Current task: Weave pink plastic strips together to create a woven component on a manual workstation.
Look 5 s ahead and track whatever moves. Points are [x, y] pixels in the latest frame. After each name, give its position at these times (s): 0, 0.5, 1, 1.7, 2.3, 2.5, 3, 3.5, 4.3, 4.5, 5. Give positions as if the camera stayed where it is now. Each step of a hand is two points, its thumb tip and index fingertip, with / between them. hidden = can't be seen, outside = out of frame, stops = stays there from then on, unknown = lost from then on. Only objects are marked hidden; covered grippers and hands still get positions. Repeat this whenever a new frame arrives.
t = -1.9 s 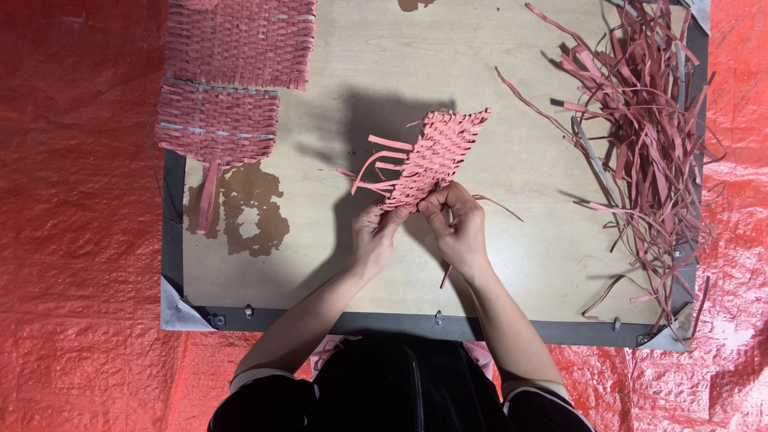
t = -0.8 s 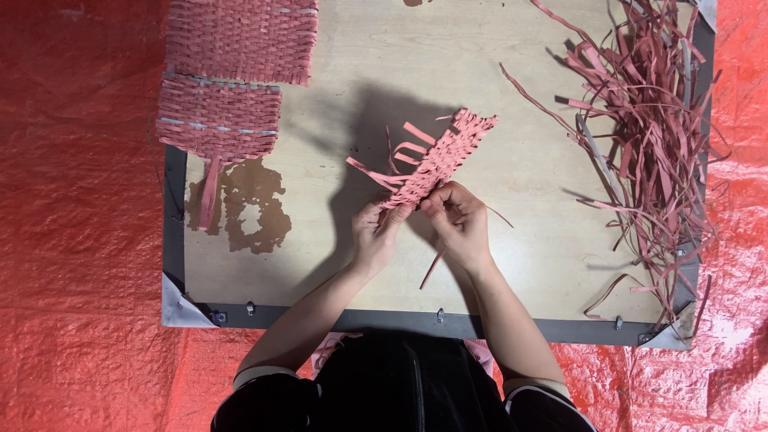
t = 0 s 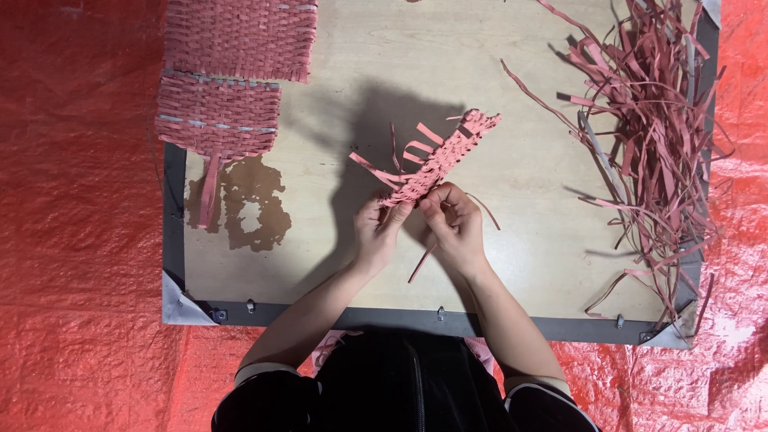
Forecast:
pink woven panel with loose strip ends: [442, 158] [441, 157] [443, 161] [439, 154] [446, 151] [446, 155] [450, 155] [445, 155] [439, 141] [436, 141] [431, 145]
left hand: [407, 203]/[404, 199] [404, 200]/[409, 192] [417, 209]/[415, 196] [420, 208]/[421, 195] [406, 199]/[407, 191] [410, 199]/[412, 187] [411, 199]/[415, 188] [411, 200]/[414, 187] [400, 184]/[398, 171] [412, 193]/[407, 183] [404, 196]/[397, 179]
right hand: [422, 203]/[426, 211] [422, 201]/[426, 208] [424, 198]/[426, 206] [425, 201]/[431, 210] [424, 197]/[429, 206] [425, 197]/[430, 207] [422, 201]/[427, 205] [425, 198]/[428, 205] [426, 196]/[427, 200] [436, 194]/[437, 197] [435, 195]/[436, 199]

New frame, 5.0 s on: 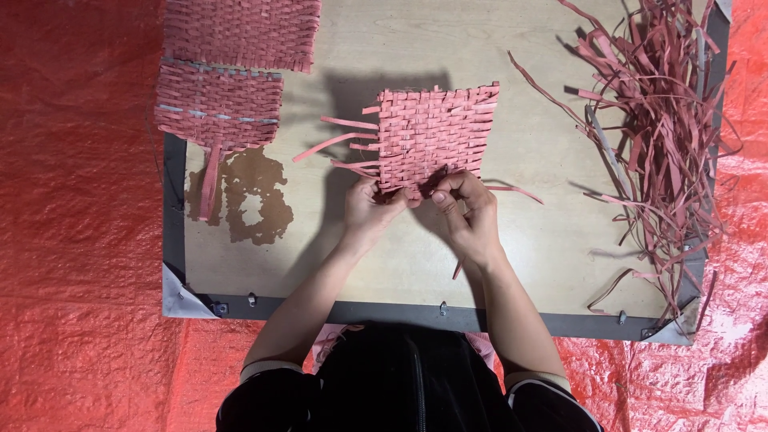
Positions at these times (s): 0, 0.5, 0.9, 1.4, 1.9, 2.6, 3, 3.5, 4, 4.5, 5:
pink woven panel with loose strip ends: [433, 138] [433, 145] [433, 145] [429, 146] [433, 148] [431, 145] [426, 150] [415, 140] [419, 146] [424, 149] [430, 154]
left hand: [405, 191]/[397, 173] [393, 191]/[389, 173] [398, 195]/[387, 171] [399, 193]/[390, 171] [401, 199]/[391, 170] [402, 197]/[394, 174] [405, 203]/[402, 177] [404, 194]/[403, 175] [404, 199]/[401, 173] [404, 200]/[402, 175] [408, 204]/[409, 186]
right hand: [437, 189]/[438, 194] [422, 193]/[429, 198] [423, 191]/[429, 198] [432, 187]/[431, 197] [422, 194]/[427, 198] [421, 192]/[426, 196] [422, 192]/[426, 198] [417, 198]/[422, 196] [422, 197]/[425, 200] stops

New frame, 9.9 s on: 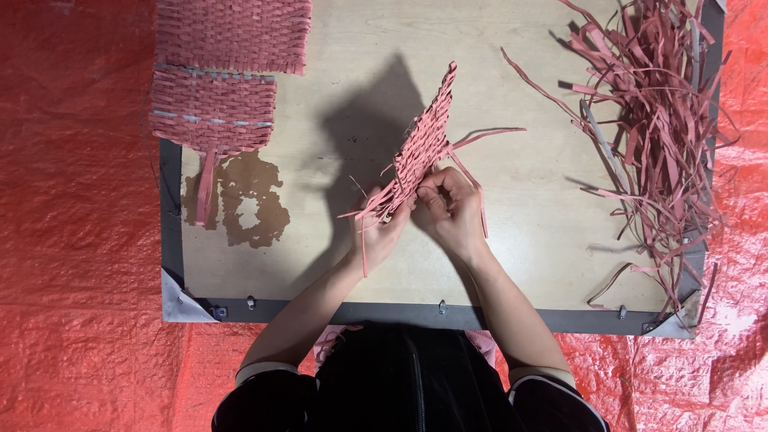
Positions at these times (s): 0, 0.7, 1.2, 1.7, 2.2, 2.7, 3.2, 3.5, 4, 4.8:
pink woven panel with loose strip ends: [420, 148] [421, 144] [418, 139] [421, 135] [428, 128] [432, 135] [427, 146] [429, 151] [438, 151] [439, 156]
left hand: [408, 199]/[408, 196] [415, 193]/[410, 181] [409, 196]/[414, 195] [408, 187]/[409, 181] [418, 200]/[409, 176] [401, 195]/[405, 193] [401, 193]/[399, 198] [399, 193]/[400, 200] [394, 191]/[405, 189] [392, 204]/[400, 203]
right hand: [418, 189]/[420, 194] [417, 185]/[419, 188] [422, 182]/[425, 184] [418, 185]/[419, 187] [426, 181]/[426, 177] [420, 188]/[427, 184] [422, 196]/[426, 194] [419, 200]/[421, 198] [416, 199]/[421, 196] [406, 202]/[418, 205]

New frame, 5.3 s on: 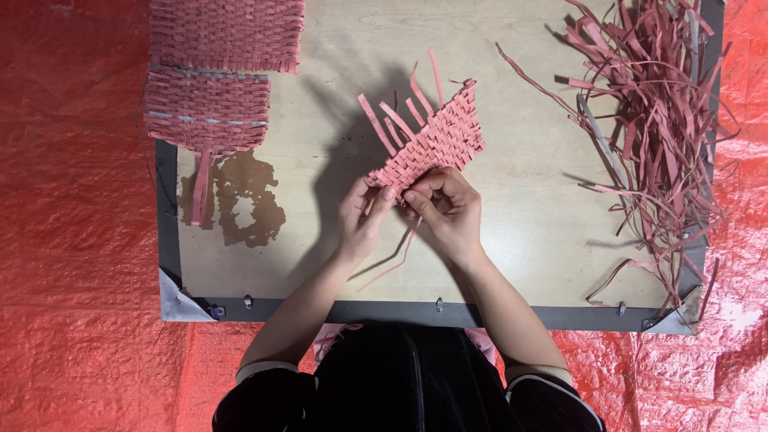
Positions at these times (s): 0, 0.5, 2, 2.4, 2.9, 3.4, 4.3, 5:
pink woven panel with loose strip ends: [433, 145] [435, 144] [434, 148] [419, 137] [428, 140] [456, 157] [421, 151] [390, 110]
left hand: [393, 190]/[395, 185] [388, 180]/[392, 181] [386, 182]/[391, 173] [370, 171]/[373, 169] [383, 171]/[385, 173] [408, 186]/[404, 187] [384, 159]/[380, 153] [337, 145]/[327, 137]
right hand: [407, 192]/[414, 193] [400, 195]/[410, 193] [402, 189]/[409, 194] [403, 180]/[405, 174] [403, 178]/[409, 166] [413, 177]/[413, 167] [426, 170]/[421, 165] [428, 180]/[430, 159]

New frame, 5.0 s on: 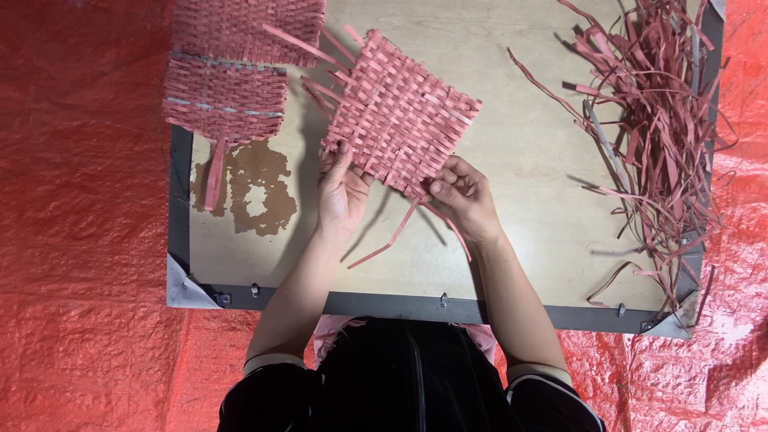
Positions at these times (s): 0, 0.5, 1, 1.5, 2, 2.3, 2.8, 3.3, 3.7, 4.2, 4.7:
pink woven panel with loose strip ends: [400, 118] [414, 117] [390, 110] [391, 116] [384, 115] [399, 118] [399, 117] [400, 116] [393, 114] stops
left hand: [345, 150]/[336, 141] [411, 183]/[405, 178] [398, 172]/[390, 163] [408, 177]/[402, 172] [405, 175]/[396, 172] [417, 183]/[406, 179] [410, 182]/[404, 184] [412, 178]/[409, 181] [411, 178]/[405, 178] [413, 180]/[409, 184] [415, 176]/[414, 183]
right hand: [434, 187]/[436, 167] [429, 195]/[441, 162] [414, 191]/[422, 168] [421, 189]/[431, 167] [424, 183]/[420, 185] [418, 191]/[425, 194] [420, 183]/[425, 189] [425, 181]/[429, 191] [426, 190]/[428, 192] [424, 191]/[424, 190] [421, 185]/[424, 187]

